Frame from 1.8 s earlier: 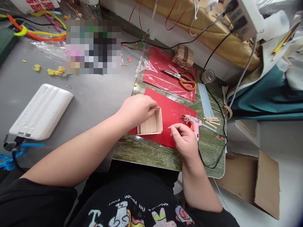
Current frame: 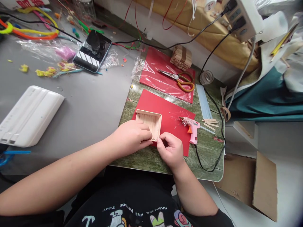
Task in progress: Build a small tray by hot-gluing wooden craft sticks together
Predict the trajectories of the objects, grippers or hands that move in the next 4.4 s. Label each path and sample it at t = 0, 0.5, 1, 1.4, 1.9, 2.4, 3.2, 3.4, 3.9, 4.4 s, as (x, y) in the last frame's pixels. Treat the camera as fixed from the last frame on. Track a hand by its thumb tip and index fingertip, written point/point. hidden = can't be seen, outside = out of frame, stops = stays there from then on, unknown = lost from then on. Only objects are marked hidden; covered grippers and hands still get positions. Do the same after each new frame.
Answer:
small wooden craft-stick tray: (148, 126) (149, 126) (149, 126) (149, 126) (149, 126) (149, 126) (152, 123) stops
left hand: (152, 140)/(145, 142) (151, 140)/(146, 142) (151, 140)/(145, 143) (152, 141)/(146, 142) (152, 141)/(146, 142) (150, 141)/(146, 143) (146, 140)/(142, 135) (141, 135)/(140, 133) (141, 134)/(136, 131) (141, 134)/(137, 132)
right hand: (158, 140)/(160, 146) (160, 139)/(160, 147) (160, 140)/(160, 147) (159, 140)/(160, 147) (159, 141)/(161, 148) (168, 133)/(169, 140) (169, 125)/(162, 123) (168, 125)/(164, 125) (167, 127)/(163, 125) (166, 127)/(162, 126)

